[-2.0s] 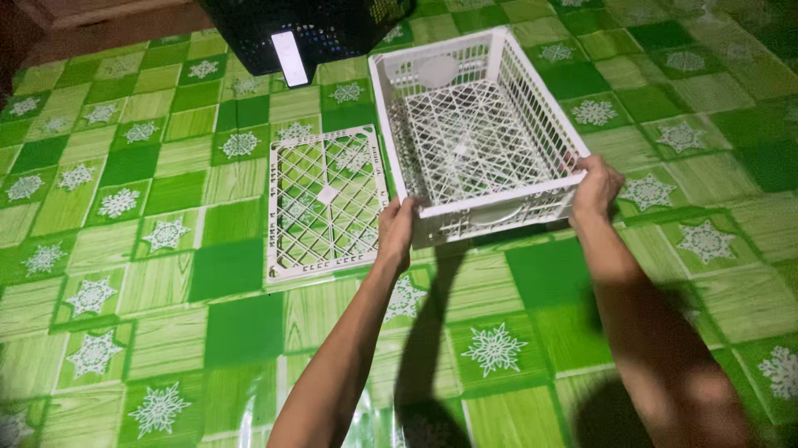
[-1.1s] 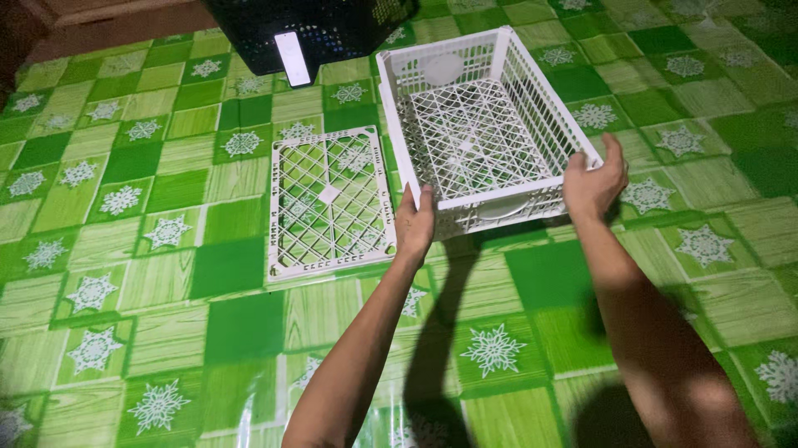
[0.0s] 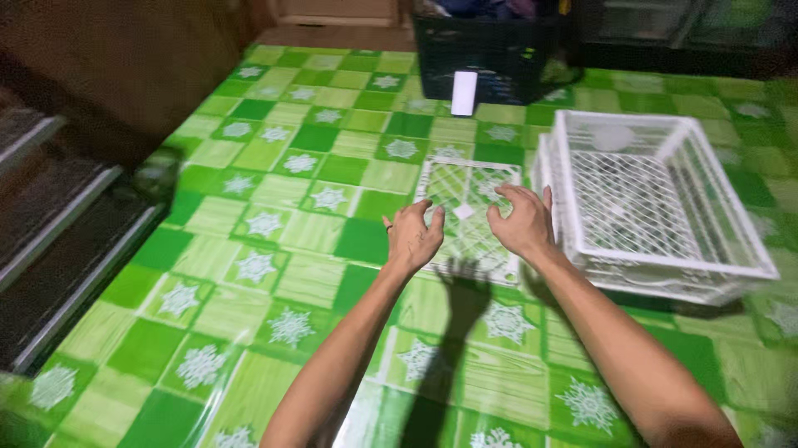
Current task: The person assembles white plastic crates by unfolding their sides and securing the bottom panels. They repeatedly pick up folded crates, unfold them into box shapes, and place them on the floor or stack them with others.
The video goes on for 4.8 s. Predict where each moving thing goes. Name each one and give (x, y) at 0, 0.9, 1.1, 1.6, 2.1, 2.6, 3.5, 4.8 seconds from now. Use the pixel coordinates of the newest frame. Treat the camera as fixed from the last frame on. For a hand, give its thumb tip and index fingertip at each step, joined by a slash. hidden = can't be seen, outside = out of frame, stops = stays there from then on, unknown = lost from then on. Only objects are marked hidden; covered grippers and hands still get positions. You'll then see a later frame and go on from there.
left hand: (441, 210)/(430, 204) (188, 166)/(166, 152) (10, 106)/outside unknown
right hand: (493, 208)/(497, 191) (235, 140)/(234, 100) (70, 78)/(76, 19) outside unknown

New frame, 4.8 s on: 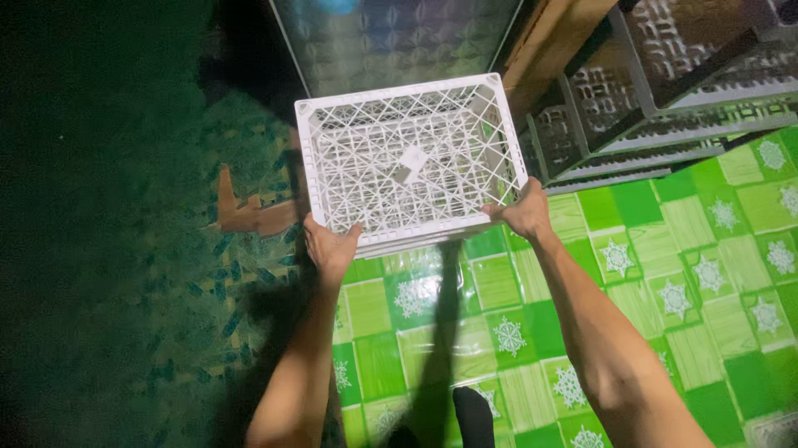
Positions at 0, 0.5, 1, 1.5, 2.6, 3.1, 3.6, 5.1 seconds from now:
white plastic crate: (411, 168) (434, 174) (467, 195) (549, 250) (643, 362) (644, 369) (637, 367) (624, 359)
white lattice crate panel: (413, 158) (437, 169) (473, 193) (562, 247) (661, 364) (658, 371) (652, 368) (639, 363)
left hand: (360, 226)/(311, 214) (376, 235)/(324, 217) (402, 256)/(353, 232) (484, 310)/(436, 281) (587, 378)/(560, 344) (592, 379)/(572, 348) (591, 375)/(573, 344) (629, 433)/(641, 430)
right hand: (485, 210)/(521, 187) (509, 231)/(549, 204) (544, 267)/(586, 241) (636, 336)/(677, 313) (692, 447)/(738, 446) (678, 447)/outside (673, 442)/(701, 441) outside

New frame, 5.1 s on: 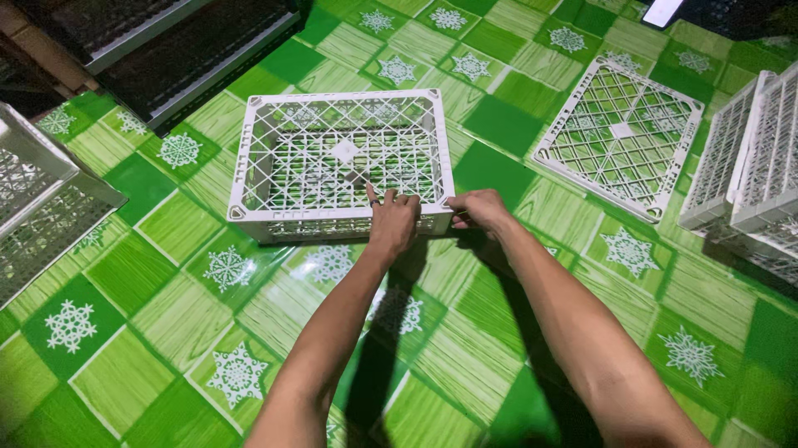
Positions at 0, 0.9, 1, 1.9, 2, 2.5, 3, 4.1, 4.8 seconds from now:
white plastic crate: (345, 165) (338, 168) (338, 169) (339, 171) (338, 171) (336, 178) (337, 177) (319, 178) (320, 181)
white lattice crate panel: (344, 151) (338, 155) (338, 156) (340, 158) (339, 158) (336, 165) (336, 162) (317, 165) (318, 170)
left hand: (411, 222)/(414, 208) (420, 231)/(432, 210) (417, 234)/(430, 214) (425, 245)/(426, 220) (426, 245)/(426, 220) (412, 257)/(423, 231) (411, 257)/(419, 233) (399, 242)/(392, 214) (399, 243)/(393, 223)
right hand: (449, 200)/(448, 205) (439, 218)/(443, 223) (442, 203)/(441, 213) (433, 203)/(438, 212) (433, 205)/(436, 213) (438, 185)/(442, 195) (435, 189)/(439, 196) (412, 193)/(411, 207) (430, 174)/(437, 187)

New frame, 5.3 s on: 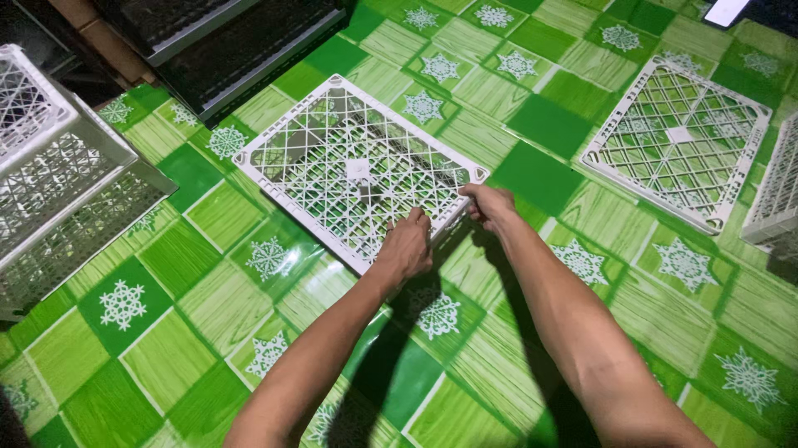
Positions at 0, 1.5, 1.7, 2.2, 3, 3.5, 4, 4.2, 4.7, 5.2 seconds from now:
white plastic crate: (359, 179) (380, 161) (377, 163) (366, 175) (386, 178) (383, 174) (382, 177) (386, 173) (382, 178) (381, 182)
white lattice crate panel: (358, 168) (375, 145) (373, 147) (360, 156) (386, 161) (383, 157) (381, 161) (385, 155) (381, 154) (378, 147)
left hand: (426, 251)/(424, 230) (389, 253)/(397, 223) (389, 251)/(392, 218) (421, 232)/(427, 204) (404, 278)/(418, 252) (453, 260)/(429, 220) (447, 260)/(431, 224) (443, 244)/(425, 215) (320, 211)/(296, 199) (298, 226)/(295, 221)
right hand: (460, 190)/(471, 198) (473, 200)/(479, 211) (467, 202)/(476, 211) (448, 216)/(455, 227) (453, 195)/(451, 202) (452, 188)/(448, 194) (458, 186)/(454, 196) (445, 192)/(449, 191) (439, 189)/(455, 175) (439, 179)/(454, 164)

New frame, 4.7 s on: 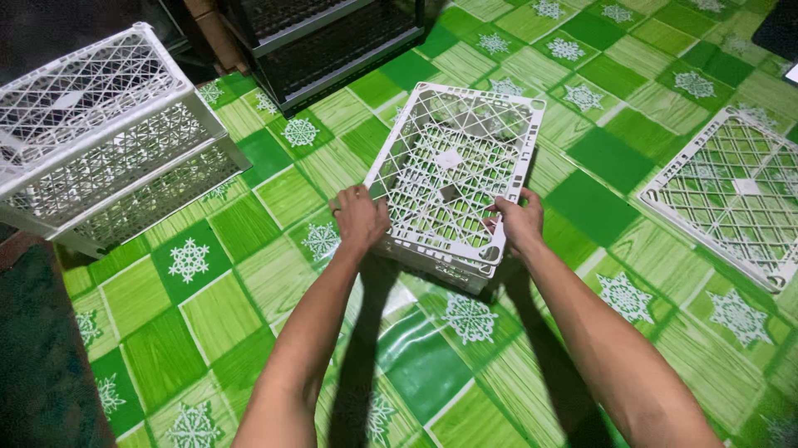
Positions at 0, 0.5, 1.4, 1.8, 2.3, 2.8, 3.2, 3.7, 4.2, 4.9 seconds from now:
white plastic crate: (446, 180) (445, 184) (437, 198) stops
white lattice crate panel: (448, 159) (446, 153) (431, 131) (466, 132) (533, 139) (604, 156) (657, 167) (692, 173) (718, 177) (751, 177)
left hand: (383, 203)/(363, 189) (359, 214)/(356, 209) (338, 195)/(341, 188) (366, 185)/(369, 180) (427, 192)/(430, 189) (485, 195)/(479, 179) (522, 201)/(519, 191) (551, 202)/(540, 181) (567, 205)/(560, 187) (593, 202)/(585, 182)
right hand: (498, 199)/(513, 189) (499, 189)/(515, 177) (493, 179)/(505, 156) (523, 186)/(537, 169) (590, 201)/(599, 188) (656, 228)/(661, 214) (710, 246)/(725, 231) (745, 258)/(766, 241) (782, 265)/outside outside

